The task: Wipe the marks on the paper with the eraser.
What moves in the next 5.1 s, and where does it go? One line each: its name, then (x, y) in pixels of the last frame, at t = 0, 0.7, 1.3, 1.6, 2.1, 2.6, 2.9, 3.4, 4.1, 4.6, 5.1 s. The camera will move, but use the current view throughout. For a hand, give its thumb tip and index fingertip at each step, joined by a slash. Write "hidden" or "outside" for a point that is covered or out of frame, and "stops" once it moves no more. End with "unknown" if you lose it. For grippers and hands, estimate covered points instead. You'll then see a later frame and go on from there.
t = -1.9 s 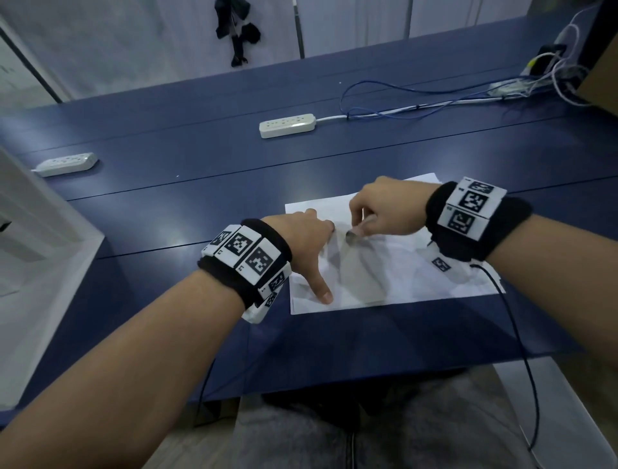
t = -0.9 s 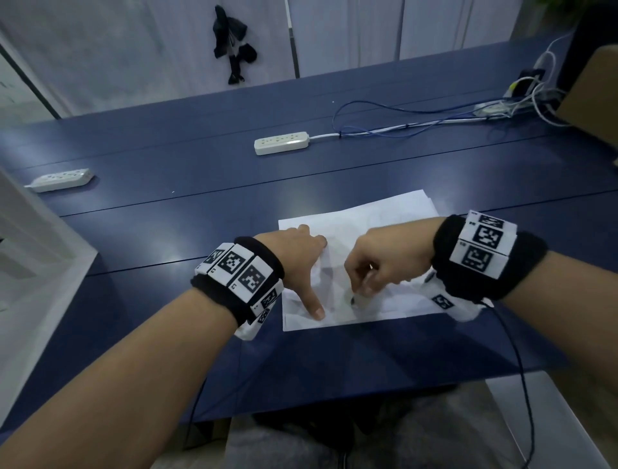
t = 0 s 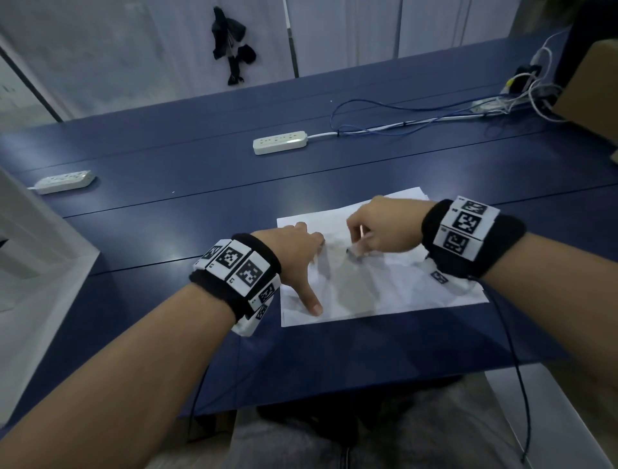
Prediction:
white stick eraser: (357, 248) (370, 289) (403, 219) (371, 217) (362, 214) (365, 224) (364, 211) (366, 231) (366, 212) (368, 241) (364, 220)
left hand: (319, 316)/(317, 248) (320, 317)/(312, 241) (357, 249)/(340, 209) (348, 262)/(337, 226) stops
right hand: (350, 257)/(360, 251) (367, 292)/(364, 290) (398, 230)/(400, 221) (371, 223)/(363, 216) (367, 220)/(354, 214) (370, 232)/(357, 226) (362, 219)/(357, 213) (370, 238)/(367, 228) (367, 222)/(365, 213) (376, 246)/(369, 239) (368, 227)/(364, 221)

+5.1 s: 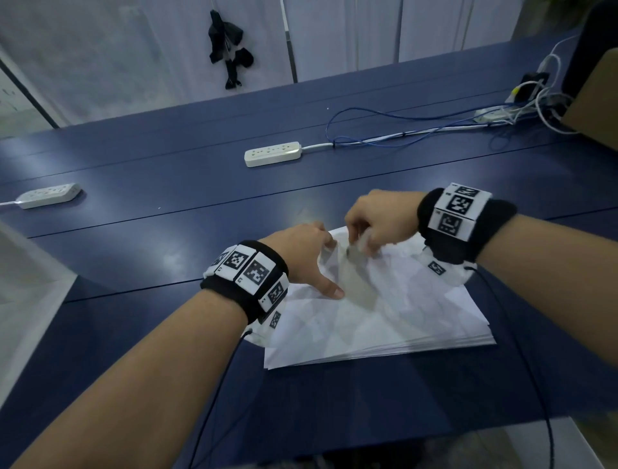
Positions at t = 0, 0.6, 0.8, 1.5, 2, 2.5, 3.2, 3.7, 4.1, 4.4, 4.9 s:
white stick eraser: (358, 246) (364, 257) (358, 235) (367, 250) (364, 229) (371, 254) (366, 229) (377, 258) (373, 250) (368, 223) (372, 240)
left hand: (342, 296)/(331, 250) (341, 296)/(330, 251) (341, 297)/(330, 249) (341, 295)/(331, 249) (342, 296)/(332, 250) (350, 291)/(340, 247) stops
right hand: (362, 254)/(358, 246) (369, 265)/(365, 257) (359, 246)/(357, 237) (370, 257)/(365, 249) (363, 238)/(364, 229) (375, 261)/(371, 252) (363, 240)/(368, 231) (382, 265)/(378, 256) (377, 257)/(374, 249) (365, 231)/(367, 225) (374, 249)/(375, 242)

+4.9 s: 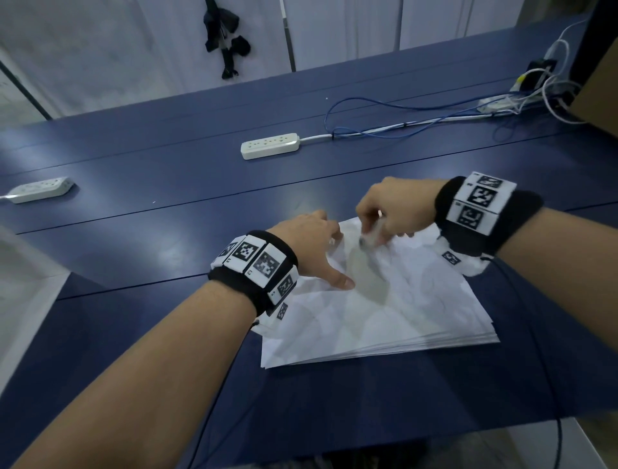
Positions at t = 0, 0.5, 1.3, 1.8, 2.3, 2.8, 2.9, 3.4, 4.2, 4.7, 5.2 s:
white stick eraser: (372, 235) (388, 260) (384, 253) (382, 249) (373, 224) (371, 216) (380, 241) (390, 255) (392, 251) (392, 251) (381, 229)
left hand: (352, 286)/(336, 242) (352, 286)/(336, 241) (352, 285)/(340, 238) (354, 286)/(348, 231) stops
right hand: (374, 244)/(375, 237) (399, 268)/(390, 261) (391, 257)/(385, 250) (387, 257)/(382, 248) (372, 237)/(375, 227) (369, 224)/(373, 218) (385, 248)/(384, 241) (398, 268)/(393, 257) (397, 260)/(394, 249) (395, 262)/(394, 250) (379, 242)/(383, 231)

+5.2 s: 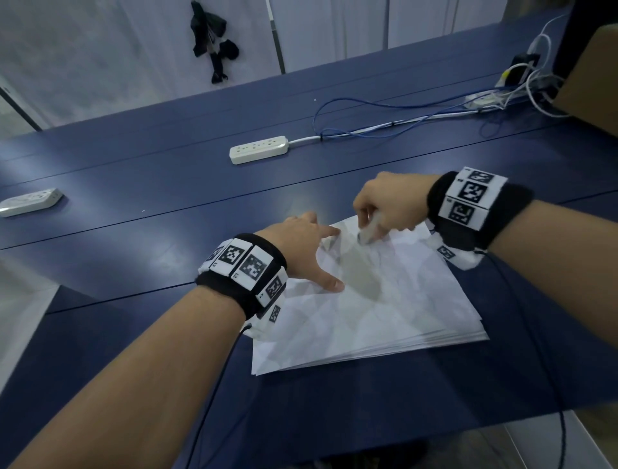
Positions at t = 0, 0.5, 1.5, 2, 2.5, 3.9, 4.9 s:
white stick eraser: (369, 230) (364, 220) (385, 252) (372, 229) (368, 219) (390, 253) (377, 215)
left hand: (344, 287)/(340, 231) (343, 288)/(338, 233) (343, 288)/(340, 230) (345, 287)/(341, 230) (355, 285)/(338, 240) (359, 284)/(343, 235) (360, 284)/(351, 227)
right hand: (368, 243)/(371, 232) (362, 232)/(368, 222) (391, 265)/(387, 255) (370, 242)/(373, 231) (363, 231)/(371, 221) (399, 259)/(392, 254) (371, 226)/(378, 216)

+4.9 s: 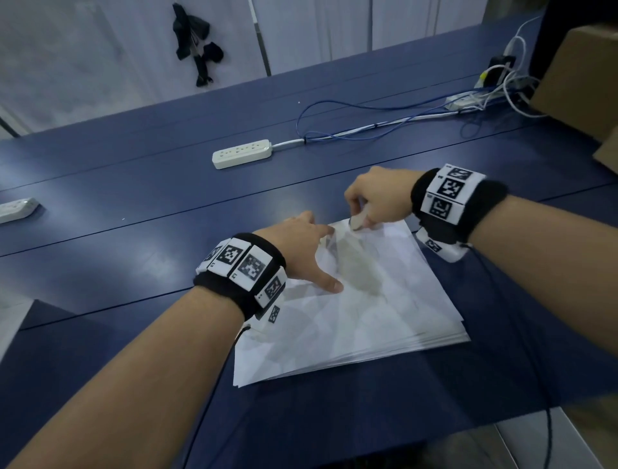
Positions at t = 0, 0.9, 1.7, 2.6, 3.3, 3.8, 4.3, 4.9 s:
white stick eraser: (359, 219) (365, 232) (364, 225) (382, 249) (370, 220) (385, 241) (382, 243) (372, 222)
right hand: (353, 230)/(360, 220) (364, 244)/(368, 233) (362, 236)/(366, 228) (388, 259)/(381, 250) (367, 234)/(369, 225) (388, 251)/(385, 241) (387, 254)/(383, 244) (366, 236)/(375, 225)

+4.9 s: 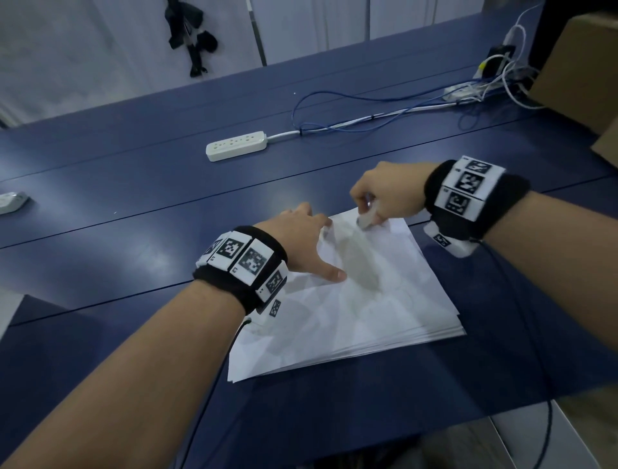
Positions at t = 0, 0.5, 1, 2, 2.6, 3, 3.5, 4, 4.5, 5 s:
white stick eraser: (368, 216) (383, 243) (374, 232) (384, 240) (368, 209) (386, 239) (374, 288) (365, 304) (355, 274) (361, 295)
left hand: (346, 277)/(330, 223) (346, 278)/(330, 223) (347, 278)/(330, 227) (345, 279)/(328, 226) (346, 279)/(329, 228) (346, 277)/(325, 226) (334, 333)/(325, 262) (334, 334)/(320, 269) stops
right hand: (363, 230)/(371, 219) (385, 259)/(384, 246) (375, 246)/(375, 234) (390, 247)/(383, 240) (360, 225)/(368, 215) (385, 258)/(382, 246) (376, 301)/(365, 291) (365, 313)/(358, 305) (350, 284)/(350, 278) (363, 303)/(357, 299)

